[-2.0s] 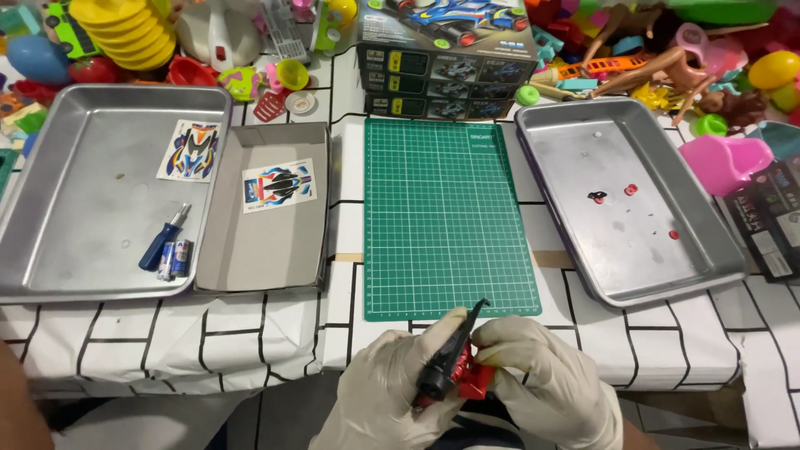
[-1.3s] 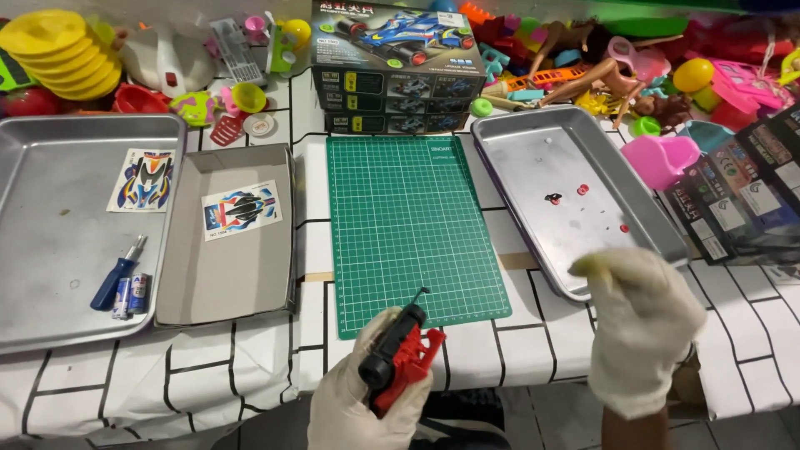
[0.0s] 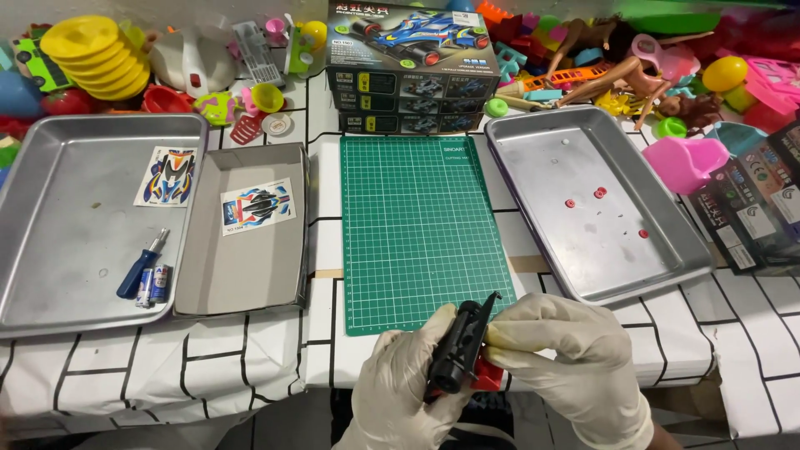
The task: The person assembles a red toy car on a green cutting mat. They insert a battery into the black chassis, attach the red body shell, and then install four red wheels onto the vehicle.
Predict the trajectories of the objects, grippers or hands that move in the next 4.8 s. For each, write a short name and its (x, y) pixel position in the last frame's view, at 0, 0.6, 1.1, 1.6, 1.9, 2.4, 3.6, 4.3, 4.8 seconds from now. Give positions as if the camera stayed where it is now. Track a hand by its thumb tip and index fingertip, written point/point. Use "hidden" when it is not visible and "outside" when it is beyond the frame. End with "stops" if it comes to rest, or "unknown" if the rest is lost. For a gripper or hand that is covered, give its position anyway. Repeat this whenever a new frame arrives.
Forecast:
red toy car with black chassis: (462, 352) (464, 355) (460, 345) (473, 369) (473, 375) (434, 298) (413, 251) (415, 245) (414, 259)
small red roller wheel: (601, 191) (601, 191) (601, 191) (601, 191) (601, 191) (601, 191) hidden hidden (484, 200)
left hand: (466, 373)/(462, 311) (469, 377)/(469, 309) (468, 362)/(460, 306) (492, 387)/(491, 319) (483, 403)/(475, 334) (458, 303)/(444, 279) (432, 239)/(422, 230) (421, 231)/(424, 224) (422, 246)/(422, 241)
right hand: (488, 344)/(538, 348) (489, 345)/(483, 353) (487, 338)/(478, 340) (505, 376)/(470, 294) (486, 379)/(472, 316) (482, 271)/(474, 228) (598, 196)/(591, 189) (614, 176)/(606, 173) (486, 225)/(491, 206)

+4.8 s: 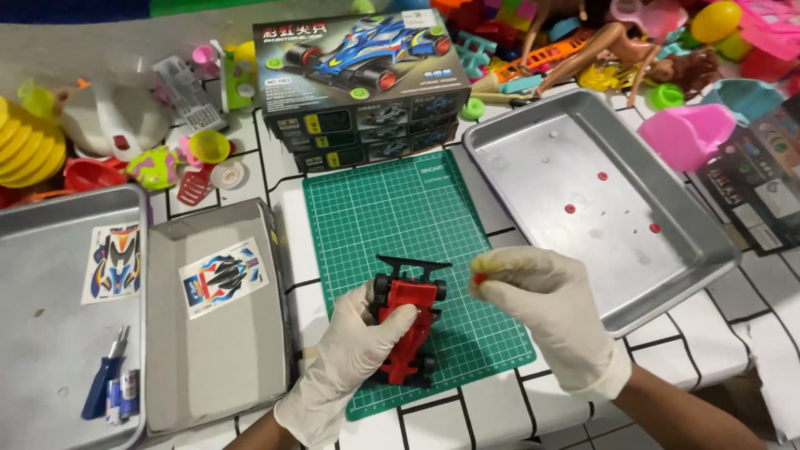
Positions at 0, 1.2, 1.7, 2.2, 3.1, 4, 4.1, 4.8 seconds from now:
red toy car with black chassis: (408, 323) (408, 319) (408, 336) (404, 337) (397, 323) (391, 306) stops
small red roller wheel: (479, 278) (450, 256) (445, 269) (441, 269) (417, 251) (386, 234) stops
small red roller wheel: (570, 209) (570, 209) (570, 209) (570, 209) (570, 209) (469, 333) (460, 340) (451, 342)
left hand: (414, 308)/(413, 297) (415, 309)/(419, 301) (414, 318)/(416, 310) (418, 314)/(414, 309) (393, 301)/(389, 288) (386, 282)/(378, 277) (388, 281)/(380, 274) (381, 278)/(377, 273)
right hand: (485, 285)/(487, 262) (453, 269)/(453, 261) (443, 278)/(443, 261) (439, 277)/(446, 244) (582, 209)/(578, 198) (464, 345)/(467, 316) (453, 351)/(458, 323) (444, 348)/(453, 326)

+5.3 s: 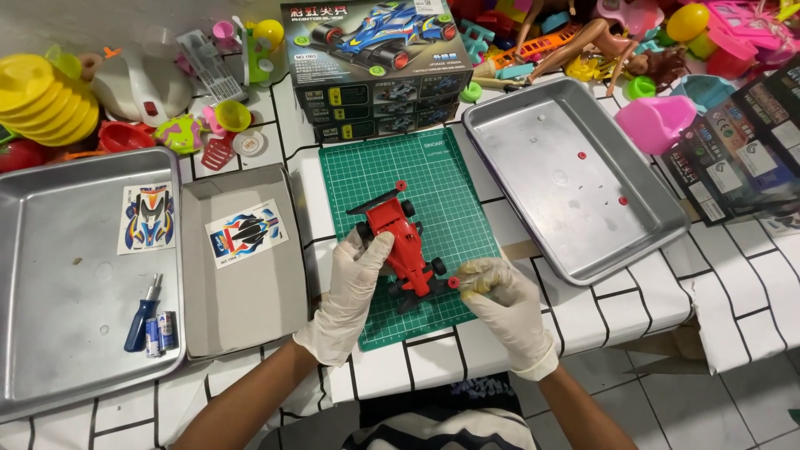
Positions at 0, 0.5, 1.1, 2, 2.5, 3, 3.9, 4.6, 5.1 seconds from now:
red toy car with black chassis: (400, 247) (412, 271) (434, 300) (417, 315) (416, 315) (438, 281) (424, 248) (422, 247) (417, 245)
small red roller wheel: (401, 185) (441, 213) (496, 274) (487, 309) (484, 307) (484, 233) (405, 191) (398, 193) (384, 201)
small red roller wheel: (454, 283) (443, 329) (426, 367) (383, 378) (386, 378) (454, 348) (481, 267) hidden hidden
small red roller wheel: (581, 155) (581, 155) (537, 187) (450, 250) (449, 250) (424, 215) (361, 231) (359, 240) (361, 250)
small red roller wheel: (622, 201) (622, 201) (622, 201) (622, 201) (622, 201) (592, 215) (520, 248) hidden hidden
left hand: (394, 230)/(393, 226) (420, 250)/(415, 246) (461, 276)/(461, 282) (444, 293)/(450, 301) (438, 291)/(448, 295) (442, 263)/(450, 260) (422, 260)/(429, 227) (420, 256)/(427, 229) (423, 264)/(423, 227)
right hand: (459, 292)/(470, 286) (588, 169)/(590, 156) (581, 144)/(580, 135) (448, 254)/(445, 239) (447, 259)/(446, 241) (606, 189)/(607, 179) (521, 259)/(526, 236) (472, 281)/(471, 278) (459, 275)/(454, 272)

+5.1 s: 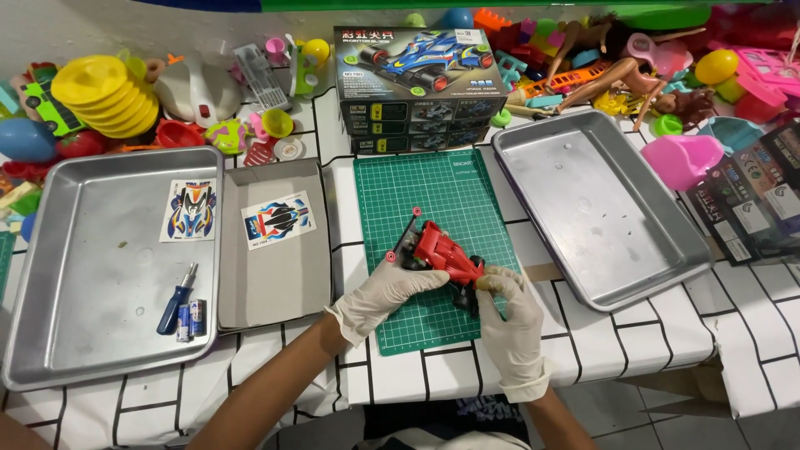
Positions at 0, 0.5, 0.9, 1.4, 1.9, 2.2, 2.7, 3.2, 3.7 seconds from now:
small red roller wheel: (416, 211) (415, 207) (405, 205) (405, 204) (404, 204) (405, 204) (406, 202) (435, 193) (442, 200)
small red roller wheel: hidden (491, 263) (490, 255) (492, 255) (490, 257) (489, 257) (491, 254) (495, 279) (494, 287)
small red roller wheel: (390, 256) (388, 253) (378, 254) (377, 252) (376, 252) (377, 250) (377, 247) (388, 222) (392, 220)
small red roller wheel: hidden hidden hidden (482, 306) (472, 307) (471, 307) (472, 303) (452, 312) (446, 313)
left hand: (449, 274)/(451, 239) (448, 272)/(452, 242) (438, 260)/(443, 229) (440, 261)/(442, 227) (439, 259)/(440, 226) (436, 256)/(438, 227) (436, 252)/(442, 235) (448, 247)/(445, 225) (449, 241)/(447, 229)
right hand: (482, 289)/(478, 286) (475, 291)/(475, 284) (491, 306)/(497, 293) (478, 318)/(485, 295) (467, 319)/(472, 300) (466, 318)/(469, 299) (470, 321)/(480, 298) (633, 251)/(643, 235) (632, 232)/(629, 219)

